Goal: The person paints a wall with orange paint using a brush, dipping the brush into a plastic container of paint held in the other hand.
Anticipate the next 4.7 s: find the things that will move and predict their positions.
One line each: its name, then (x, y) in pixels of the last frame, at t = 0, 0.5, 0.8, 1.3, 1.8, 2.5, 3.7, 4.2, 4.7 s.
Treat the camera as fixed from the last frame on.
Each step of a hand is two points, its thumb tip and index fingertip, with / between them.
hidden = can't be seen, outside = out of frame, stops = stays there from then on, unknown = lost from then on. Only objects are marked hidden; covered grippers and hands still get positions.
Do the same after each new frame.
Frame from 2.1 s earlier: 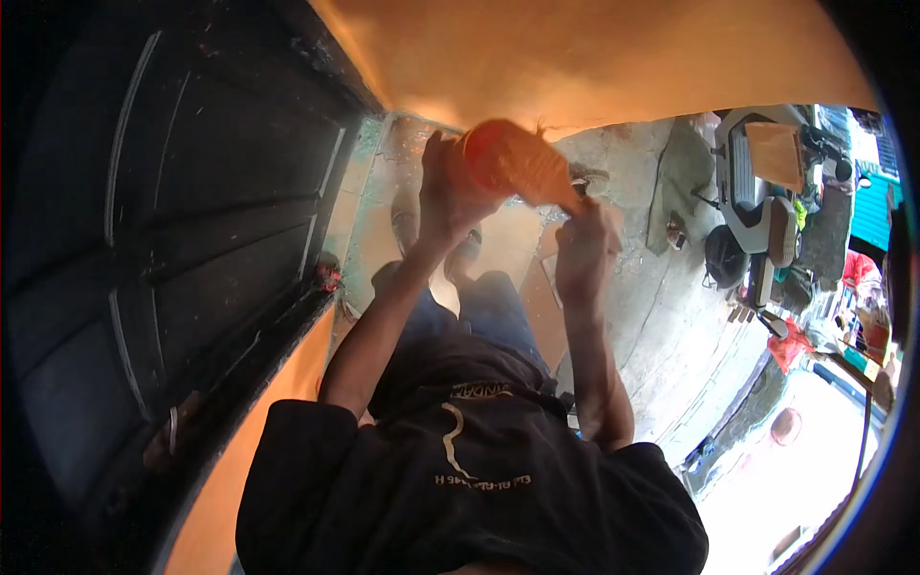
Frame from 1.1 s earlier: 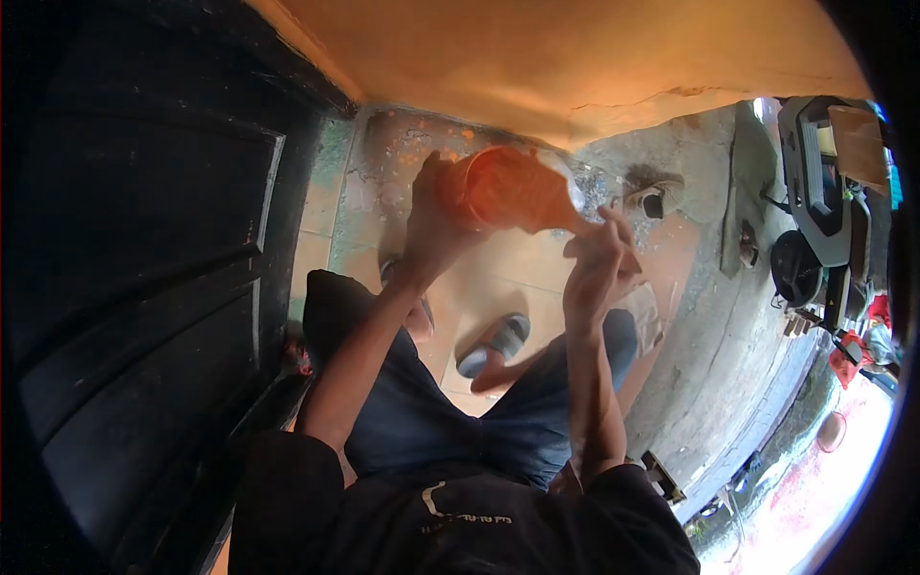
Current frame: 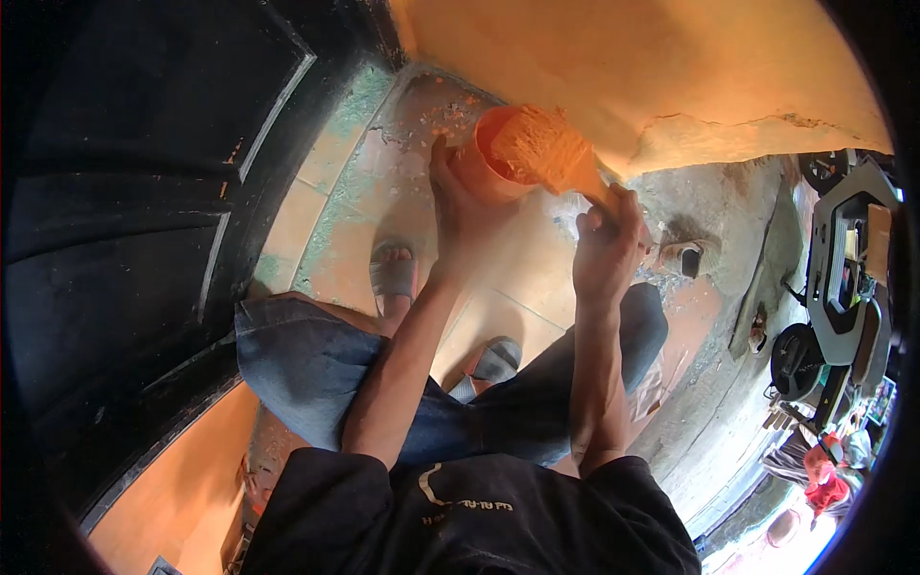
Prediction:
orange plastic paint container: (492, 158) (493, 154) (475, 115) (374, 77) (345, 149) (403, 232) hidden hidden (361, 188)
orange paint-covered brush: (566, 161) (566, 148) (543, 88) (467, 29) (491, 40) (452, 34) (495, 36) (522, 64) (633, 140)
left hand: (529, 192)/(443, 139) (528, 189)/(441, 141) (505, 149)/(420, 116) (392, 100)/(365, 58) (364, 180)/(345, 141) (408, 244)/(385, 191) unknown
right hand: (613, 196)/(607, 189) (629, 188)/(610, 178) (595, 132)/(583, 118) (491, 56)/(491, 51) (489, 67)/(490, 56) (460, 66)/(460, 54) (498, 72)/(496, 57) (502, 82)/(509, 72) (619, 157)/(625, 154)

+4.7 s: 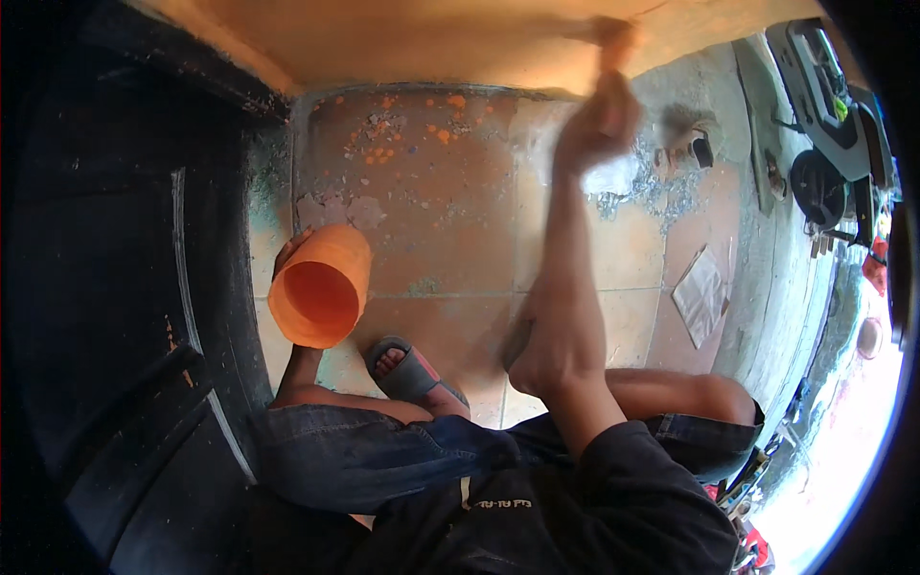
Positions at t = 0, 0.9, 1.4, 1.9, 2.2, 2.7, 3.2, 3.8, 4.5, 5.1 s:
orange plastic paint container: (322, 287) (234, 242) (156, 255) (122, 310) (109, 315) (106, 308) (102, 320) (110, 309) (110, 306) (112, 284)
orange paint-covered brush: (612, 55) (436, 23) (546, 23) (569, 23) (400, 5) (427, 2) (394, 8) (415, 48) (359, 62) (333, 14)
left hand: (357, 293)/(294, 235) (331, 337)/(316, 276) (312, 325)/(200, 239) (222, 321)/(118, 290) (191, 320)/(109, 297) (216, 316)/(127, 275) (213, 318)/(133, 283) (218, 309)/(146, 285) (226, 308)/(146, 271) (234, 307)/(139, 259)
right hand: (609, 83)/(610, 76) (445, 63)/(447, 47) (519, 51)/(524, 42) (538, 72)/(543, 59) (389, 48)/(388, 33) (445, 48)/(442, 29) (391, 65)/(387, 38) (412, 89)/(413, 69) (396, 95)/(395, 75) (383, 63)/(372, 39)

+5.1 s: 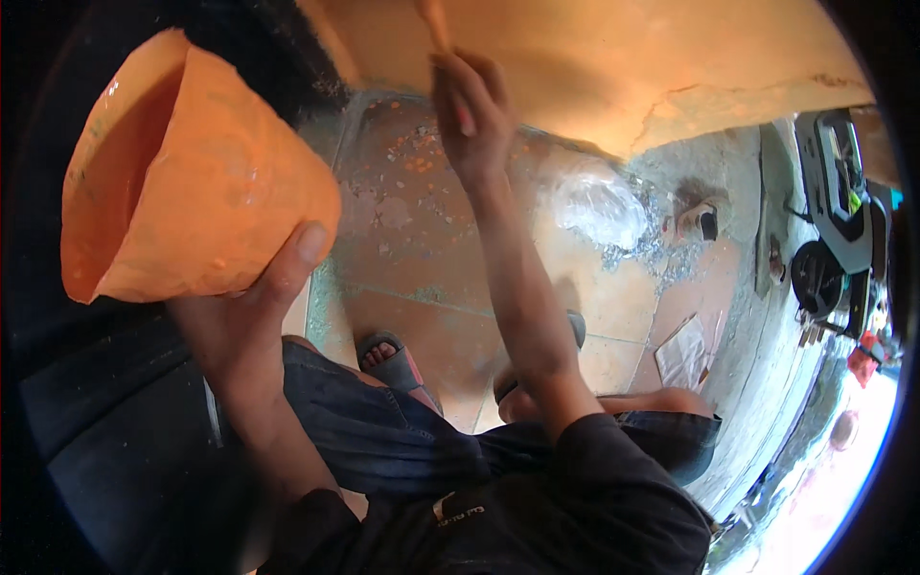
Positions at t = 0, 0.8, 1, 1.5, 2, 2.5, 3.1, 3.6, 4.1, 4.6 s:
orange plastic paint container: (191, 175) (203, 181) (228, 177) (303, 165) (306, 172) (304, 185) (294, 197) (301, 193) (311, 191) (323, 187)
orange paint-covered brush: (437, 29) (628, 94) (620, 82) (678, 128) (659, 124) (665, 144) (715, 152) (691, 176) (653, 158) (699, 171)
left hand: (309, 235)/(217, 169) (327, 244)/(230, 174) (355, 256)/(256, 174) (428, 287)/(338, 185) (423, 289)/(316, 180) (420, 307)/(328, 201) (406, 304)/(327, 216) (388, 291)/(290, 191) (404, 287)/(315, 194) (415, 290)/(334, 193)
right hand: (464, 84)/(464, 62) (611, 127)/(618, 116) (601, 115)/(611, 106) (671, 166)/(671, 160) (648, 164)/(655, 159) (650, 175)/(657, 167) (710, 188)/(707, 179) (688, 208)/(687, 201) (675, 180)/(671, 176) (720, 191)/(717, 182)

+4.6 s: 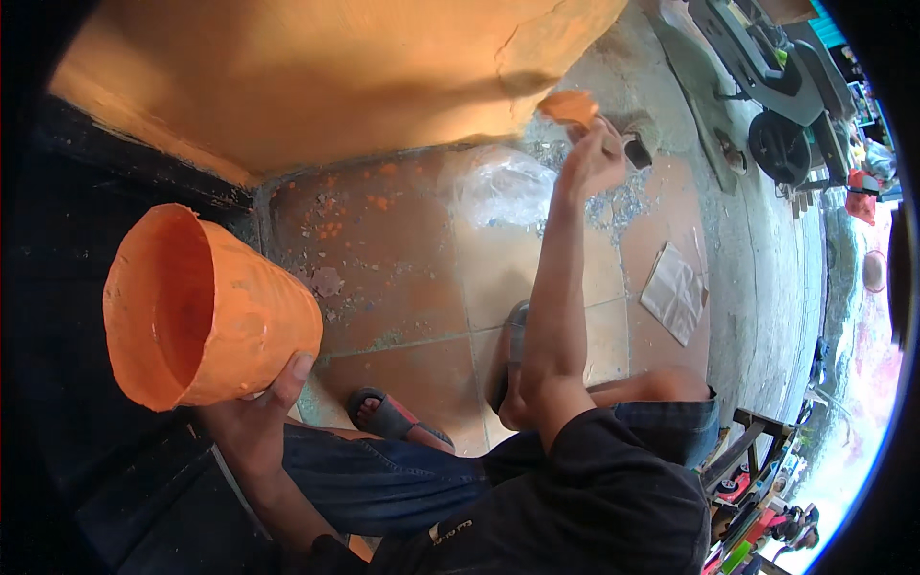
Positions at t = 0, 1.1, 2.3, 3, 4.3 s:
orange paint-covered brush: (574, 111) (607, 67) (529, 122) (556, 138) (551, 82)
left hand: (297, 358)/(222, 307) (307, 361)/(238, 308) (283, 363)/(209, 316) stops
right hand: (605, 117)/(599, 111) (640, 77)/(630, 72) (559, 150)/(553, 145) (570, 150)/(567, 147) (575, 118)/(571, 106)

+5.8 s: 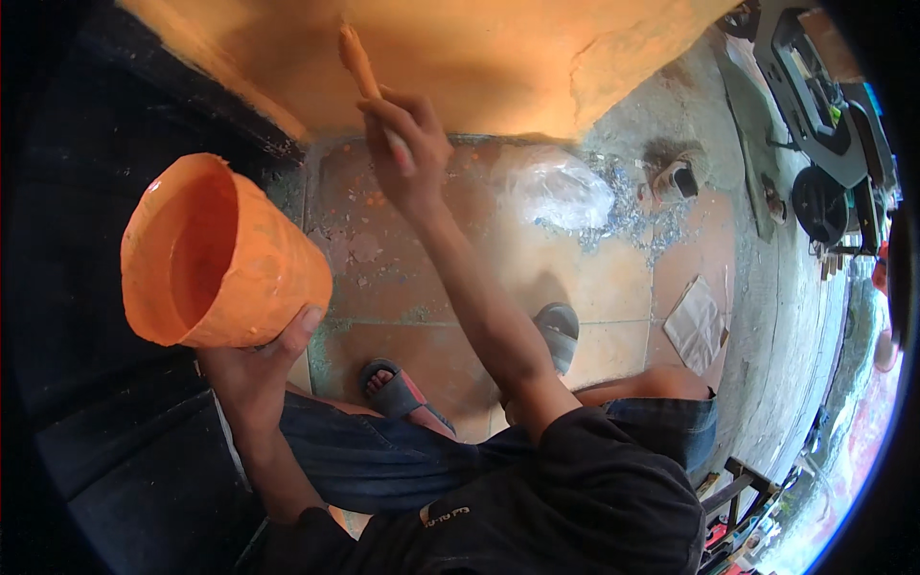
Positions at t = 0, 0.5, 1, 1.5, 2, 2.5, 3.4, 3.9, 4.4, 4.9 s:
orange plastic paint container: (223, 259) (228, 251) (216, 256) (218, 255) (229, 249) (159, 234) (356, 240) (365, 267) (375, 244) (365, 234)
orange paint-covered brush: (362, 72) (489, 54) (483, 54) (511, 53) (552, 73) (545, 54) (334, 274) (347, 280) (348, 269) (402, 200)
left hand: (307, 314)/(234, 253) (315, 320)/(243, 251) (313, 327)/(241, 260) (316, 326)/(239, 259) (328, 318)/(252, 247) (251, 301)/(210, 240) (385, 271)/(330, 222) (409, 278)/(349, 236) (404, 269)/(339, 227) (393, 259)/(317, 226)
right hand: (378, 117)/(373, 103) (498, 106)/(500, 95) (505, 92)/(503, 85) (500, 96)/(503, 86) (571, 108)/(568, 105) (596, 83)/(595, 72) (351, 275)/(336, 264) (374, 292)/(362, 278) (387, 284)/(369, 271) (445, 154)/(443, 159)

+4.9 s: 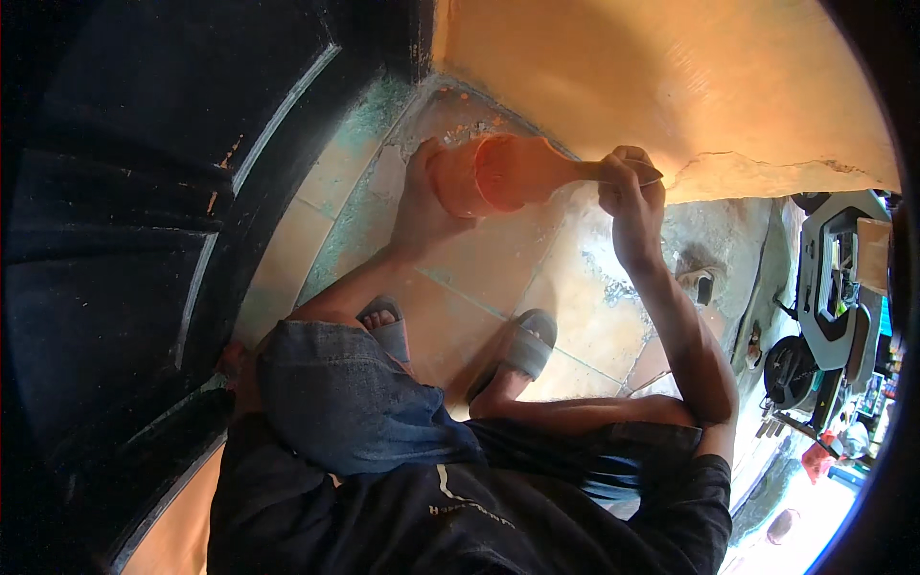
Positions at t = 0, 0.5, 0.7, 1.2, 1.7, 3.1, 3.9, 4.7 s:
orange plastic paint container: (476, 177) (467, 166) (469, 167) (465, 159) (469, 166) (445, 118) (414, 218) (428, 223)
orange paint-covered brush: (549, 170) (541, 165) (538, 157) (531, 139) (532, 144) (517, 58) (478, 64) (490, 47)
left hand: (482, 214)/(438, 143) (477, 205)/(430, 140) (484, 205)/(451, 147) (484, 200)/(452, 147) (488, 211)/(457, 146) (464, 153)/(448, 112) (436, 249)/(407, 205) (446, 256)/(419, 204)
right hand: (612, 160)/(601, 162) (611, 159)/(586, 161) (602, 168)/(583, 162) (598, 155)/(576, 149) (585, 171)/(578, 152) (554, 93)/(548, 84) (483, 110)/(482, 94) (498, 89)/(498, 72)

